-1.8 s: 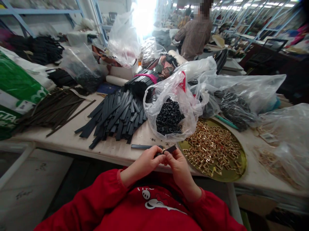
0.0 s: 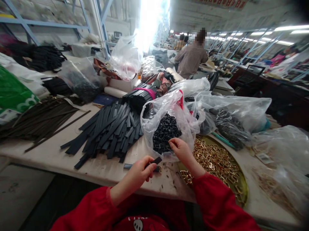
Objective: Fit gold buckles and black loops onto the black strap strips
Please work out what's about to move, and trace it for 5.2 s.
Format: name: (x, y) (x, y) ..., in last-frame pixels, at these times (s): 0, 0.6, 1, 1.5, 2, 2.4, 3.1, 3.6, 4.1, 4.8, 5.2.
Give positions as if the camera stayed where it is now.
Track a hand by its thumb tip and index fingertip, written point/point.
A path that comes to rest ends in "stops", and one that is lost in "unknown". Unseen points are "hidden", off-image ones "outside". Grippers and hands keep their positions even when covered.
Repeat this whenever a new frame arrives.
black strap strip: (156, 161) (161, 156) (160, 174) (160, 179) (161, 172) (160, 178) (163, 197) (162, 204) (157, 189) (143, 160) (148, 162)
gold buckle: hidden hidden hidden hidden hidden (163, 180) (175, 188) (173, 198) (167, 186) hidden hidden
small black loop: hidden (170, 153) (166, 169) (164, 176) (160, 174) (162, 181) (165, 194) (163, 202) (159, 189) hidden hidden
left hand: (157, 166)/(156, 168) (160, 159)/(159, 162) (161, 175)/(159, 179) (161, 179)/(160, 185) (158, 177)/(162, 169) (161, 179)/(156, 175) (165, 202)/(164, 200) (164, 208)/(166, 204) (158, 193)/(157, 202) (129, 136)/(127, 134) (127, 167)/(122, 163)
right hand: (169, 145)/(168, 147) (173, 154)/(172, 150) (169, 174)/(166, 164) (166, 172)/(169, 181) (166, 171)/(164, 176) (165, 179)/(161, 178) (168, 187)/(172, 184) (165, 198)/(165, 200) (163, 186)/(160, 183) (159, 164)/(158, 162) (169, 155)/(167, 148)

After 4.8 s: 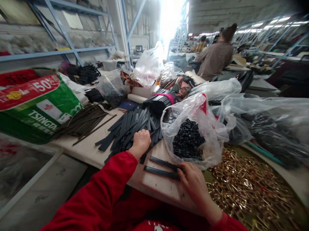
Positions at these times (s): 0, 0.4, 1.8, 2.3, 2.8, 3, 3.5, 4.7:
black strap strip: hidden (147, 181) (187, 190) (188, 184) (187, 185) (180, 183) (181, 176) (191, 189)
gold buckle: hidden hidden hidden hidden (199, 172) (191, 168) (187, 180) (184, 190)
left hand: (150, 138)/(148, 137) (155, 165)/(150, 161) (186, 193)/(187, 184) (186, 191)/(186, 190) (193, 178)/(193, 186) (187, 175)/(186, 182) (186, 183)/(183, 186) (188, 197)/(184, 200)
right hand: (180, 170)/(179, 167) (192, 161)/(190, 153) (193, 190)/(191, 185) (225, 173)/(224, 175) (199, 176)/(196, 173) (193, 174)/(189, 168) (188, 184)/(188, 188) (190, 193)/(190, 191)

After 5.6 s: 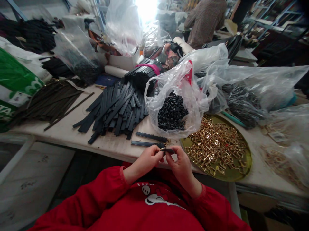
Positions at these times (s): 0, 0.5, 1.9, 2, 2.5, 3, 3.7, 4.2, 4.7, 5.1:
black strap strip: (168, 151) (167, 145) (165, 159) (162, 158) (162, 155) (163, 151) (166, 169) (167, 175) (162, 151) (150, 135)
gold buckle: (163, 150) hidden hidden hidden (166, 154) (169, 146) hidden hidden (174, 155) (167, 140)
left hand: (165, 153)/(162, 157) (165, 149)/(166, 146) (167, 160)/(166, 163) (165, 161)/(168, 158) (163, 156)/(160, 150) (166, 154)/(164, 153) (169, 172)/(169, 171) (169, 178)/(172, 172) (162, 151)/(159, 156) (137, 118)/(136, 115)
right hand: (168, 152)/(169, 151) (173, 136)/(171, 140) (169, 156)/(167, 153) (170, 154)/(168, 151) (168, 153)/(163, 150) (169, 146)/(169, 150) (167, 165)/(167, 165) (171, 172)/(168, 173) (166, 149)/(163, 148) (163, 138)/(164, 137)

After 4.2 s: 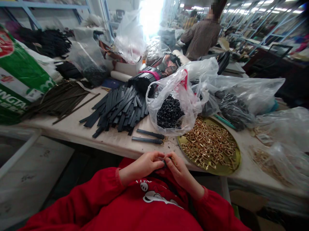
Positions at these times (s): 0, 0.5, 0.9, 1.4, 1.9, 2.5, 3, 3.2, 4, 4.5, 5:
black strap strip: (164, 160) (161, 143) (150, 131) stops
black strap strip: hidden hidden hidden (158, 136) (151, 149) (162, 126) (160, 138) (162, 143) (167, 140) (168, 132) (162, 131)
gold buckle: hidden (170, 147) (164, 136) hidden hidden hidden hidden hidden hidden hidden hidden
small black loop: hidden hidden hidden hidden hidden (170, 122) (165, 137) hidden hidden hidden hidden
left hand: (165, 164)/(168, 160) (160, 142)/(158, 147) (139, 115)/(139, 113) (139, 146)/(146, 139) (158, 141)/(161, 139) (160, 129)/(160, 134) (155, 141)/(155, 146) (161, 144)/(160, 147) (168, 141)/(166, 144) (171, 135)/(169, 137) (165, 134)/(164, 138)
right hand: (167, 159)/(164, 161) (164, 141)/(161, 141) (161, 134)/(162, 133) (171, 127)/(168, 128) (173, 123)/(174, 124) (171, 121)/(170, 121) (167, 138)/(165, 135) (163, 145)/(163, 137) (192, 133)/(192, 135) (172, 135)/(172, 140) (172, 135)/(170, 139)

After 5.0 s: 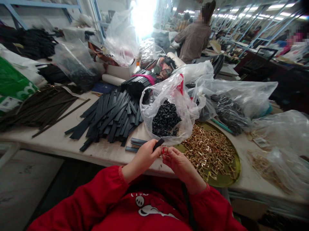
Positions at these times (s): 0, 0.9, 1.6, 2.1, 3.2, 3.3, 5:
black strap strip: (158, 144) (162, 158) (186, 161) (192, 181) (179, 195) (178, 192) hidden
gold buckle: (165, 151) (170, 151) hidden hidden (168, 196) (169, 193) hidden
left hand: (162, 148)/(161, 152) (159, 162)/(158, 169) unknown
right hand: (169, 150)/(168, 153) (172, 153)/(171, 154) (184, 168)/(181, 165) (194, 193)/(191, 190) (178, 199)/(178, 198) (174, 198)/(177, 193) (174, 131)/(174, 133)

